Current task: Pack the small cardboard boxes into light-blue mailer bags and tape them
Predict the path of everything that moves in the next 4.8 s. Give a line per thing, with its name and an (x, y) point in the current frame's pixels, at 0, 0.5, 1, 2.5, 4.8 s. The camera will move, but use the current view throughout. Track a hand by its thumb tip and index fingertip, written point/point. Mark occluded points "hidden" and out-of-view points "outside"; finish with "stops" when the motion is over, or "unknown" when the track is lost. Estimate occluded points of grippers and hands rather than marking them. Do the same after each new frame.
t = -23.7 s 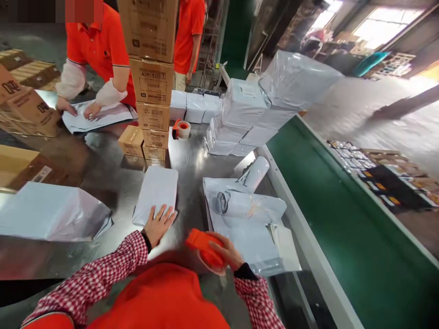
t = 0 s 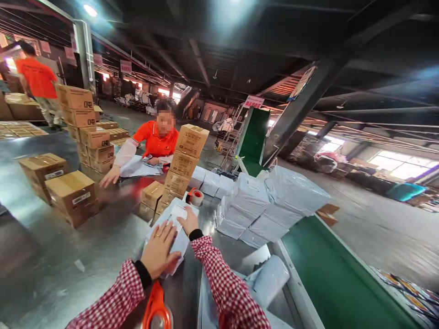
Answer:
box wrapped in a light-blue mailer: hidden hidden (152, 236) (152, 236) (164, 242)
box wrapped in a light-blue mailer: (171, 233) (170, 230) (192, 235) hidden hidden
white printed shipping label: (178, 218) (174, 221) (193, 226) hidden hidden
left hand: (178, 251)/(175, 229) (173, 253)/(172, 233) (176, 244)/(170, 233) (246, 291)/(233, 285) (158, 248)/(155, 235)
right hand: (177, 218)/(181, 205) (182, 212)/(186, 205) (188, 263)/(204, 239) outside (176, 231)/(180, 221)

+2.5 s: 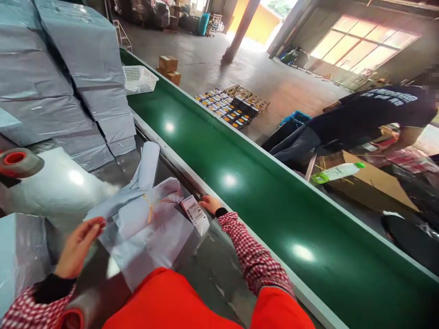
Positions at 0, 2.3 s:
box wrapped in a light-blue mailer: (22, 256) (50, 244)
left hand: (102, 224)/(104, 221) outside
right hand: (200, 202)/(198, 199) outside

